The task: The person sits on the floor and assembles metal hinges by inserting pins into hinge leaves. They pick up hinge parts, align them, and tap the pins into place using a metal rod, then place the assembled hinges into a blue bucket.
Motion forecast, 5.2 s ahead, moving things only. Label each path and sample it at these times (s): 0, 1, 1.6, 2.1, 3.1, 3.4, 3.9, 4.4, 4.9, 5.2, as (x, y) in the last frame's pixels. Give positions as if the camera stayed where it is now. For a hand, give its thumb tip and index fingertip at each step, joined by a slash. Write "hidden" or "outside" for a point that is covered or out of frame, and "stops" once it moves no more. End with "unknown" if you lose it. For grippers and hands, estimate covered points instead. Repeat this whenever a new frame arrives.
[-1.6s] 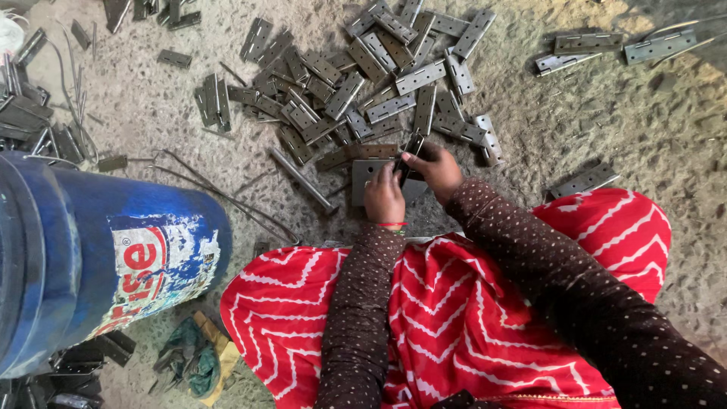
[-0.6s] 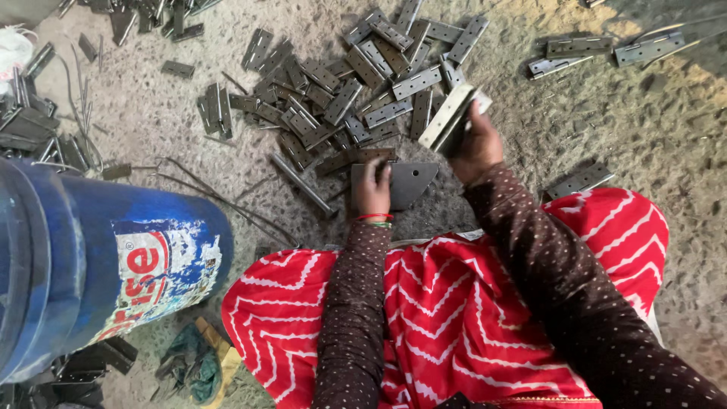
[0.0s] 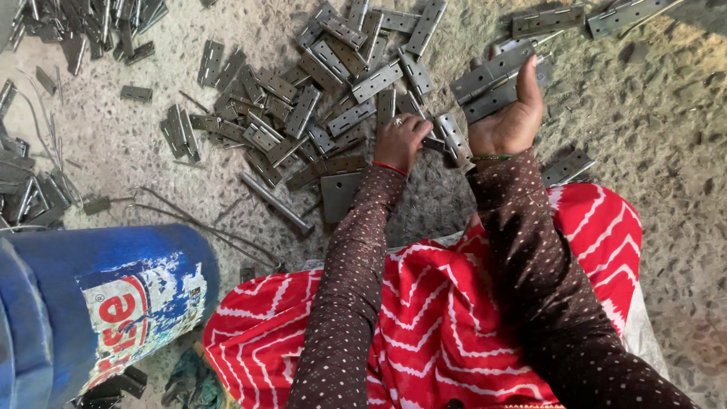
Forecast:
bunch of metal hinges: (496, 84) (392, 164) (392, 158) (387, 153) (407, 132) (408, 139) (404, 142) (395, 142) (434, 113) (429, 114)
metal hinge: (429, 136) (357, 173) (352, 174) (349, 171) hidden hidden hidden hidden hidden hidden
metal hinge: hidden hidden hidden hidden (281, 151) (335, 173) (338, 193) hidden hidden hidden
left hand: (420, 139)/(427, 125) (366, 190)/(352, 151) (354, 183)/(345, 165) (345, 180)/(343, 163) (312, 148)/(298, 128) (347, 191)/(344, 164) (351, 190)/(349, 178) (331, 108)/(324, 96) (345, 122)/(343, 104) (341, 128)/(340, 108)
right hand: (539, 62)/(514, 49) (375, 157)/(375, 150) (375, 160)/(376, 149) (370, 157)/(368, 138) (416, 112)/(410, 113) (418, 116)/(411, 119) (410, 119)/(407, 122) (421, 106)/(395, 106) (448, 99)/(440, 97) (436, 98)/(427, 98)

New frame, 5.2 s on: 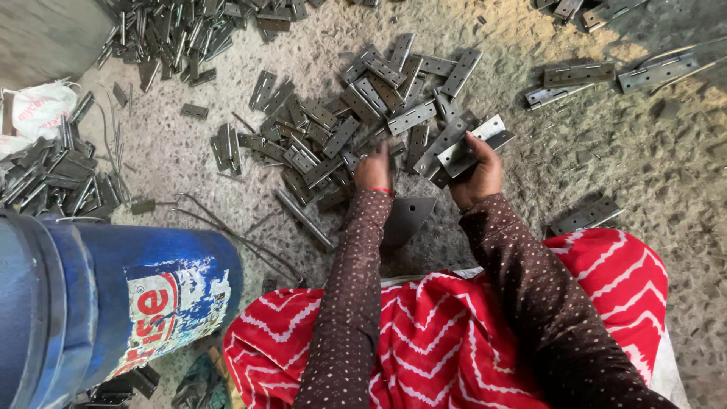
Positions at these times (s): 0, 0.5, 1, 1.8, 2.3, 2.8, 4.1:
bunch of metal hinges: (463, 148) (463, 151) (497, 145) (480, 154) (467, 158) (437, 161) (448, 157)
metal hinge: (417, 145) (417, 145) (423, 140) (361, 209) (365, 212) hidden hidden
left hand: (380, 154)/(382, 137) (399, 124)/(390, 113) (414, 150)/(410, 142) (372, 218)/(373, 193) (376, 210)/(373, 196) (357, 141)/(341, 123) (371, 210)/(373, 187)
right hand: (471, 135)/(463, 134) (488, 127)/(471, 114) (522, 126)/(507, 117) (506, 132)/(492, 125) (484, 137)/(474, 133) (466, 138)/(446, 140) (452, 144)/(437, 138)

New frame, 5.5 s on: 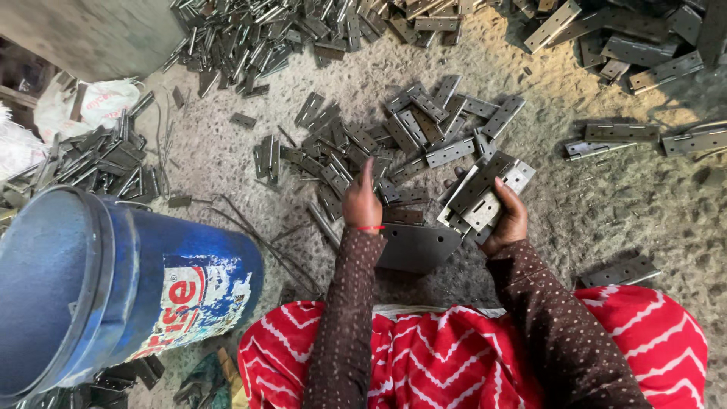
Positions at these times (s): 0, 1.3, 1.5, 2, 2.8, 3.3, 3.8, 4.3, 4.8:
bunch of metal hinges: (486, 195) (474, 204) (471, 200) (486, 199) stops
metal hinge: (369, 173) (390, 191) hidden hidden hidden hidden hidden hidden hidden
metal hinge: hidden hidden hidden (409, 175) (385, 224) (396, 234) hidden hidden hidden
metal hinge: hidden hidden hidden hidden (342, 189) (342, 189) (342, 189) (336, 174) (331, 176)
left hand: (366, 189)/(369, 156) (404, 190)/(386, 170) (413, 159)/(397, 129) (409, 177)/(405, 167) (387, 238)/(392, 220) (384, 234)/(381, 219) (448, 206)/(442, 183) (344, 192)/(334, 182) (344, 188)/(331, 177)
right hand: (497, 182)/(477, 166) (489, 186)/(467, 175) (512, 186)/(471, 178) (512, 190)/(489, 177) (508, 178)/(494, 179) (504, 186)/(488, 180) (513, 183)/(499, 175) stops

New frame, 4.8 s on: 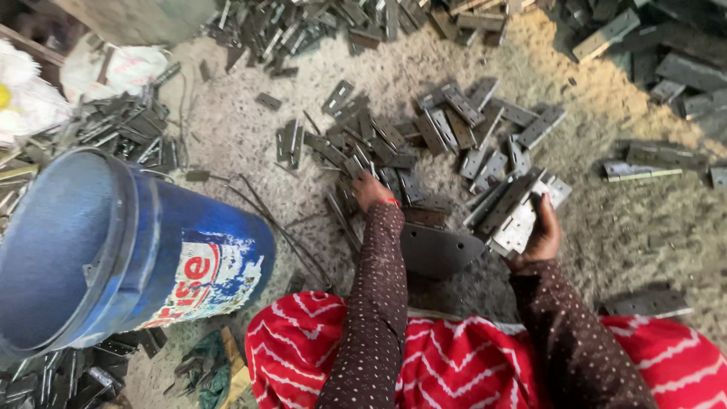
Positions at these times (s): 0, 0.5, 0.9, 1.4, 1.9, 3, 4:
bunch of metal hinges: (515, 212) (521, 205) (511, 204) (497, 205) (516, 213) stops
metal hinge: (359, 167) (405, 225) (405, 229) (464, 189) hidden hidden hidden
metal hinge: hidden hidden hidden hidden (358, 166) (409, 232) (409, 224)
left hand: (371, 181)/(359, 168) (414, 238)/(419, 209) (420, 246)/(419, 234) (450, 184)/(436, 153) (358, 177)/(343, 165) (415, 248)/(420, 233) (410, 243)/(420, 217)

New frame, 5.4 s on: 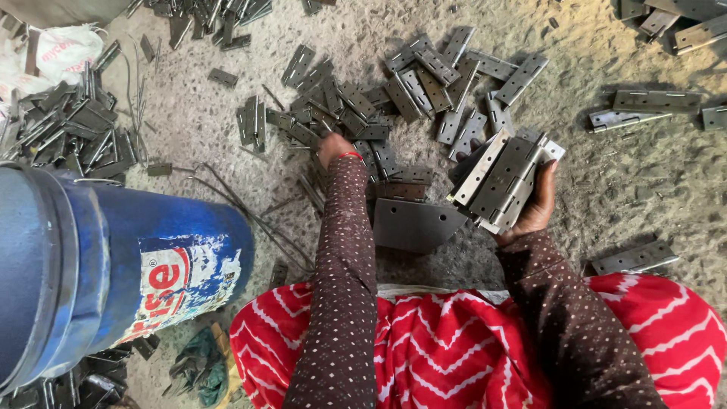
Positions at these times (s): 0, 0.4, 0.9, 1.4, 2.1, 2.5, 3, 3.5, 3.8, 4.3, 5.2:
bunch of metal hinges: (503, 180) (506, 173) (506, 177) (508, 177) (501, 176) (514, 184) (496, 176) (443, 216) (418, 214) (416, 206) (420, 214)
thick metal rod: (311, 194) (311, 194) (311, 194) (311, 194) (311, 194) (311, 194) (311, 194) (311, 194) (311, 194) (311, 194) (322, 208)
metal hinge: (327, 136) (351, 169) (401, 217) (412, 225) (399, 201) hidden hidden hidden hidden hidden hidden
left hand: (336, 137)/(338, 140) (350, 179)/(330, 150) (414, 238)/(415, 215) (423, 242)/(426, 221) (394, 207)/(383, 193) (483, 173)/(491, 145) (523, 230)/(526, 192) (440, 226)/(423, 186) (425, 226)/(418, 192) (413, 229)/(394, 186) (346, 208)/(340, 207)
right hand: (553, 164)/(521, 148) (559, 159)/(520, 140) (559, 166)/(528, 144) (559, 166)/(526, 147) (549, 164)/(517, 148) (544, 171)/(504, 153) (531, 170)/(506, 159) (468, 183)/(444, 183) (438, 192)/(430, 189) (410, 237)/(425, 184) (409, 238)/(430, 197)

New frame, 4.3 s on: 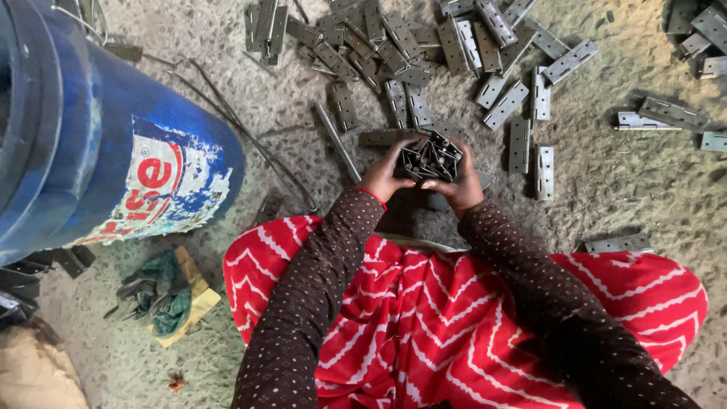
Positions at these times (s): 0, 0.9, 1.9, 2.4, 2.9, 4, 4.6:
thick metal rod: (337, 142) (337, 137) (429, 168) (439, 177) (428, 180) (439, 163) (442, 161)
left hand: (416, 183)/(410, 134) (349, 148)/(343, 146) (409, 207)/(408, 175) (416, 216)/(414, 184) (411, 214)/(409, 183) (420, 206)/(417, 174) (416, 214)/(416, 186)
right hand: (419, 188)/(447, 138) (419, 188)/(450, 151) stops

